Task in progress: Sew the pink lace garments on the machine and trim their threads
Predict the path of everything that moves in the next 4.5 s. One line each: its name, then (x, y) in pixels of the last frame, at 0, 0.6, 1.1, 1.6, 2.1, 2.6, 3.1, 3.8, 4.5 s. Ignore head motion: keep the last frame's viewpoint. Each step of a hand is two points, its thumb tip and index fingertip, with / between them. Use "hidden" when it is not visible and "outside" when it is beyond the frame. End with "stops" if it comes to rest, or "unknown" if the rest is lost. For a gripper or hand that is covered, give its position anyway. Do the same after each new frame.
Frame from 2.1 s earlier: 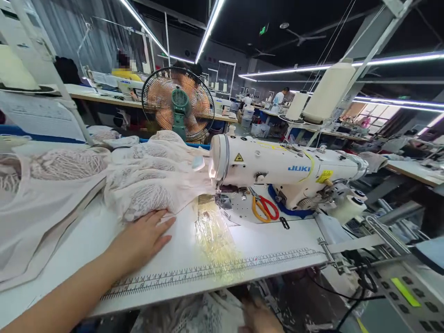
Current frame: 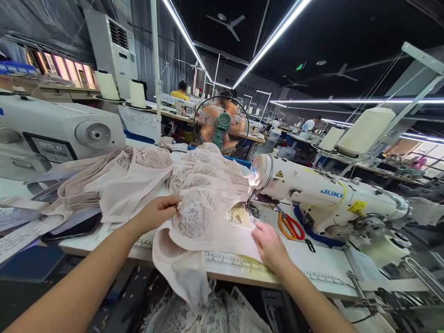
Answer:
pink lace bra: (198, 227) (184, 214) (183, 202) (184, 201) (186, 197) (188, 197) (188, 197) (188, 194) (185, 189)
left hand: (178, 210)/(181, 213) (230, 225)/(238, 221) (244, 223)/(247, 215) (249, 212)/(247, 214) (248, 213)/(247, 212) (243, 218)/(243, 223) (243, 223)/(245, 229) (236, 213)/(245, 215) (239, 206)/(245, 204)
right hand: (259, 237)/(254, 241) (245, 232)/(241, 231) (251, 235)/(248, 232) (255, 232)/(249, 231) (253, 232)/(247, 227) (251, 234)/(246, 234) stops

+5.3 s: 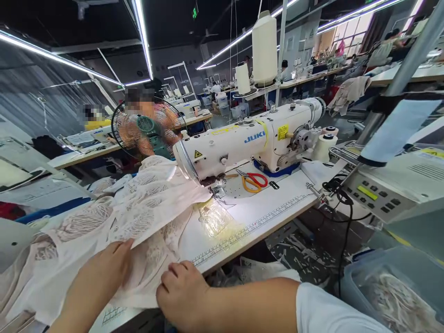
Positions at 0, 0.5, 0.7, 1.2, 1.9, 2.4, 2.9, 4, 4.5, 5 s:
pink lace bra: (132, 245) (154, 261) (155, 251) (152, 238) (158, 232) (160, 229) (157, 233) (159, 225) (160, 223) (161, 221)
right hand: (161, 308)/(162, 295) (225, 244)/(222, 244) (218, 223)/(214, 225) (212, 233)/(208, 229) (206, 225)/(203, 224) (207, 221)/(206, 220) (219, 220)/(216, 221) (220, 216)/(218, 219) (220, 216)/(218, 218) (219, 217)/(214, 213)

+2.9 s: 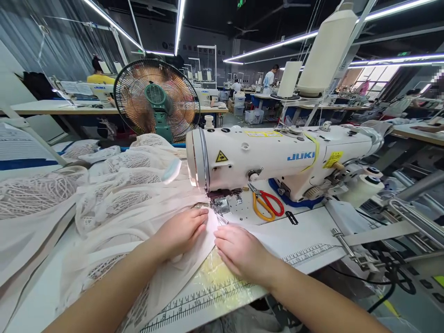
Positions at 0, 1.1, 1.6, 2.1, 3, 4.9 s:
pink lace bra: (125, 254) (132, 243) (135, 239) (137, 237) (132, 231) (116, 243)
right hand: (220, 252)/(214, 250) (223, 247)/(218, 247) (223, 246)/(218, 245) (221, 245)/(213, 235) (222, 245)/(213, 237) unknown

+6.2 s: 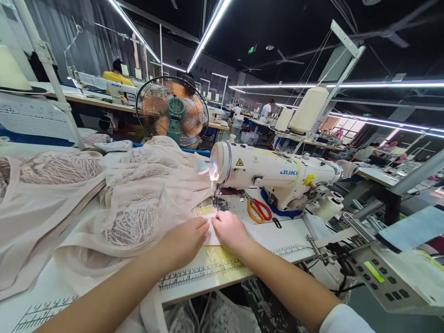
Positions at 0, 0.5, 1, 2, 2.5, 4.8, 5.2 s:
pink lace bra: (132, 229) (139, 223) (138, 220) (147, 213) (146, 210) (155, 232) (155, 220)
left hand: (200, 234)/(206, 230) (213, 219)/(211, 215) (214, 214)/(211, 212) (204, 224)/(214, 222) (207, 216)/(214, 214) (188, 207)/(194, 206) (211, 194)/(207, 190)
right hand: (216, 226)/(214, 227) (226, 242)/(220, 239) (224, 245)/(219, 236) (219, 242)/(213, 239) (219, 242)/(214, 239) (210, 240)/(211, 235) (208, 228)/(207, 219)

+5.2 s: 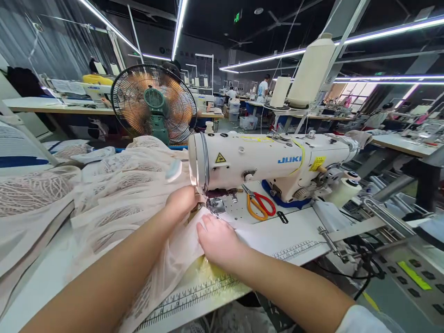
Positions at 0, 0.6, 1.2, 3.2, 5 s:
pink lace bra: (135, 240) (129, 252) (129, 252) (128, 245) (141, 251)
left hand: (202, 197)/(198, 192) (202, 228)/(205, 223) (207, 224)/(209, 216) (207, 229)/(210, 229) outside
right hand: (201, 239)/(200, 227) (208, 251)/(206, 241) (212, 248)/(209, 239) (217, 242)/(211, 239) outside/(257, 325)

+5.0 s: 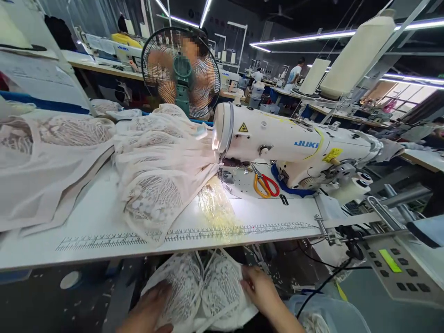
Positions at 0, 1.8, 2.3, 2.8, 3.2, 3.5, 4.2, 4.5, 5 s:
pink lace bra: (201, 291) (169, 212) (153, 175) (145, 187) (144, 182) stops
left hand: (157, 326)/(172, 284) (136, 203)/(144, 195) (125, 159)/(129, 162) unknown
right hand: (245, 279)/(239, 269) (225, 216)/(217, 198) (221, 198)/(216, 201) (210, 192)/(206, 193) (221, 207)/(215, 203) (223, 210)/(216, 206) (221, 211)/(214, 208) stops

